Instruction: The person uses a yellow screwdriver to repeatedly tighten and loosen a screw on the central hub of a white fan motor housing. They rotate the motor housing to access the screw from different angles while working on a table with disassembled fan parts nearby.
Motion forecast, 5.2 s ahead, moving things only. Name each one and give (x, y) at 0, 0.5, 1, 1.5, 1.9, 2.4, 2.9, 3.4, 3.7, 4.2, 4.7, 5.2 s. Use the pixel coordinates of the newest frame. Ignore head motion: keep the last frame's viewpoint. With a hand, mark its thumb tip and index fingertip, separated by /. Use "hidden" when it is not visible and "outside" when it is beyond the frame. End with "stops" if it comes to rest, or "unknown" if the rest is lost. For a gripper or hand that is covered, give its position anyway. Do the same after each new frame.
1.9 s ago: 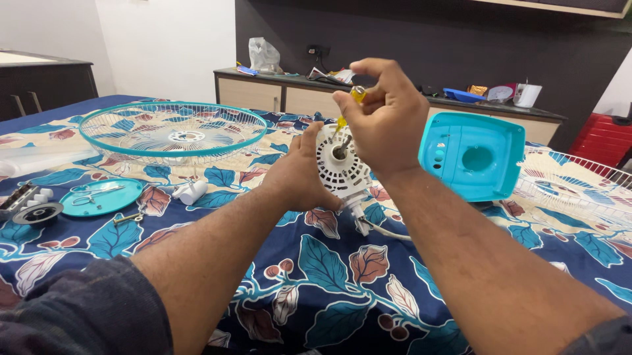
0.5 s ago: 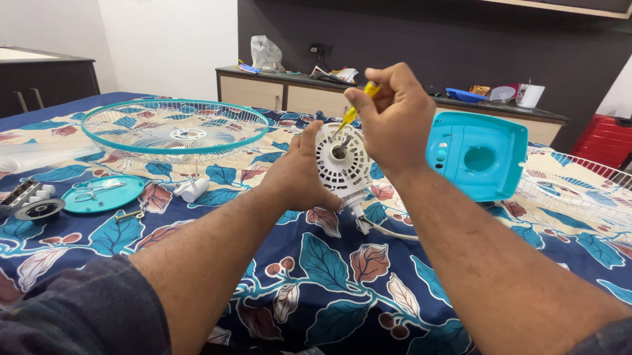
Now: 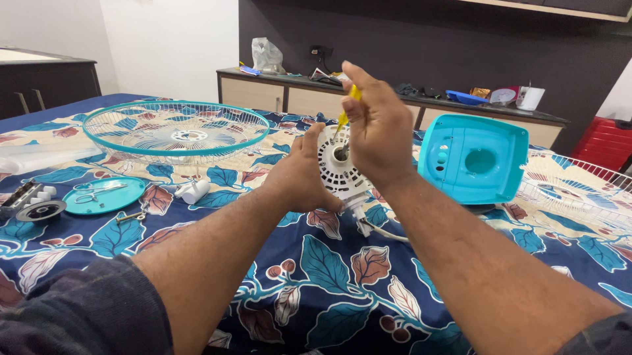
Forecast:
yellow screwdriver: (348, 108) (343, 108) (340, 109) (346, 111) (353, 109) (346, 107) (353, 104) (343, 107) (341, 108) (340, 108) (342, 107) (401, 130)
left hand: (338, 213)/(316, 123) (337, 213)/(315, 122) (338, 212)/(314, 122) (337, 212)/(314, 123) (337, 211)/(314, 122) (336, 213)/(314, 124) (336, 213)/(312, 124) (336, 214)/(313, 125) (337, 214)/(312, 125) (338, 214)/(312, 125) (336, 216)/(311, 125) (332, 218)/(302, 131)
right hand: (342, 94)/(346, 72) (338, 92)/(347, 75) (337, 99)/(340, 76) (339, 93)/(350, 73) (347, 92)/(358, 86) (340, 101)/(348, 78) (338, 98)/(359, 81) (326, 103)/(350, 86) (329, 102)/(345, 83) (328, 104)/(343, 81) (320, 110)/(350, 91) (405, 113)/(427, 109)

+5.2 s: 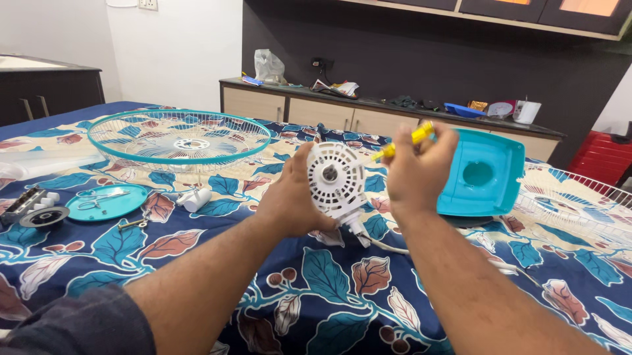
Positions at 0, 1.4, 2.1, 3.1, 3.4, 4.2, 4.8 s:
yellow screwdriver: (400, 144) (357, 222) (359, 216) (375, 215) stops
white fan motor housing: (335, 179) (311, 194) (310, 195) (314, 196) (313, 196) stops
left hand: (332, 229)/(304, 143) (311, 235)/(274, 179) (294, 228)/(279, 180) (288, 158)/(288, 160) (283, 168)/(280, 164) (275, 156)/(275, 160) (279, 155)/(274, 168)
right hand: (404, 128)/(425, 124) (331, 237)/(356, 206) (341, 239)/(358, 213) (354, 238)/(362, 203) (354, 233)/(360, 200) (353, 219)/(362, 202) (352, 224)/(364, 207)

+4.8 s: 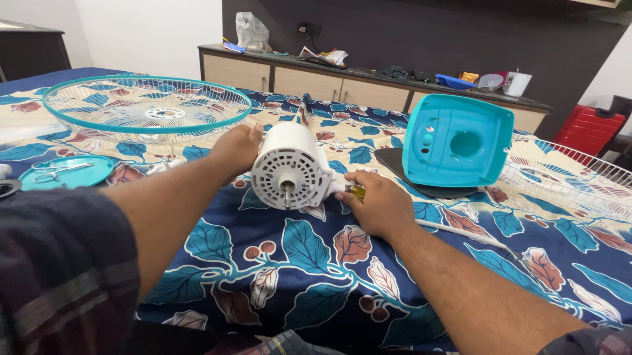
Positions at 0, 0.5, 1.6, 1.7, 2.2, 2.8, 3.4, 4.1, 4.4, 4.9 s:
yellow screwdriver: (357, 190) (371, 170) (354, 178) (361, 172) (304, 191) (305, 195) (306, 195) (306, 186) (300, 179) (304, 193)
white fan motor housing: (291, 168) (294, 167) (301, 156) stops
left hand: (259, 125)/(255, 139) (257, 176)/(253, 187) (287, 183)/(268, 175) (287, 188)/(269, 174) (291, 178)/(291, 188) (294, 185)/(292, 191) (294, 187)/(292, 193) (278, 194)/(271, 162) (279, 197)/(271, 166) (282, 199)/(275, 167)
right hand: (335, 195)/(349, 178) (369, 144)/(373, 164) (342, 173)/(339, 176) (349, 172)/(342, 173) (302, 196)/(312, 200) (300, 202)/(315, 196) (301, 202)/(316, 196) (303, 191)/(320, 188) (301, 183)/(308, 196) (310, 189)/(295, 200)

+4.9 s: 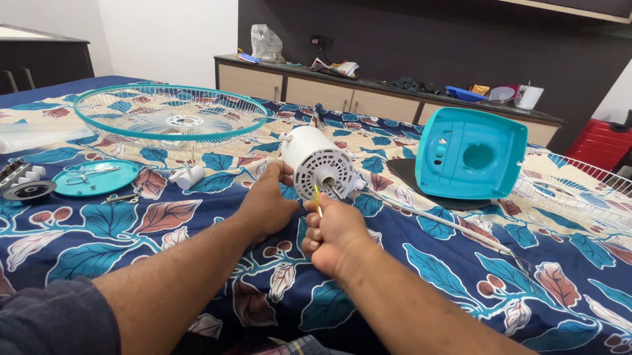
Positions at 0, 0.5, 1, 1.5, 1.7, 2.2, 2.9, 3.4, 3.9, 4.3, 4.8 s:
yellow screwdriver: (318, 200) (322, 200) (318, 197) (322, 204) (320, 199) (320, 198) (364, 181) (346, 203) (348, 200) stops
right hand: (324, 196)/(310, 207) (317, 195)/(317, 202) (323, 193)/(312, 206) (320, 190)/(319, 201) (318, 192)/(319, 200) (323, 186)/(314, 197) (361, 192)/(364, 191) (347, 210)/(351, 210) (351, 203)/(350, 212) (349, 202)/(356, 204) (350, 194)/(347, 210)

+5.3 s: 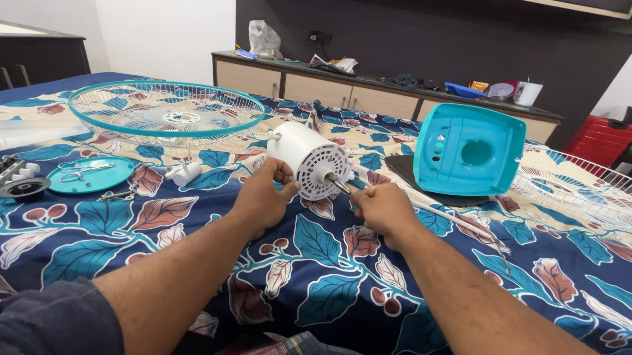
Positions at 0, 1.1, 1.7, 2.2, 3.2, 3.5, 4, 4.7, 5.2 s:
yellow screwdriver: (352, 194) (353, 189) (356, 196) (355, 190) (342, 203) (341, 205) (339, 204) (341, 208) (347, 218)
right hand: (353, 194)/(354, 208) (353, 195)/(360, 200) (354, 184)/(351, 201) (348, 197)/(354, 193) (337, 210)/(340, 199) (334, 209)/(337, 199) (333, 209)/(335, 200) (337, 197)/(335, 203) (335, 202)/(334, 212)

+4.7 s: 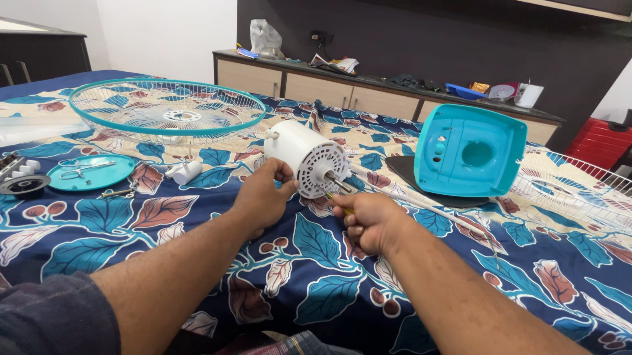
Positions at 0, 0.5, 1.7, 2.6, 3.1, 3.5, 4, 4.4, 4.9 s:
yellow screwdriver: (342, 207) (348, 218) (351, 174) (352, 171) (350, 168) (355, 170) (348, 166) stops
right hand: (338, 197)/(335, 202) (336, 201)/(334, 211) (351, 180)/(357, 178) (354, 167)/(358, 180) (355, 169)/(359, 177) (353, 177)/(361, 175) (349, 163)/(351, 182) (348, 172)/(353, 174) (350, 166)/(349, 176)

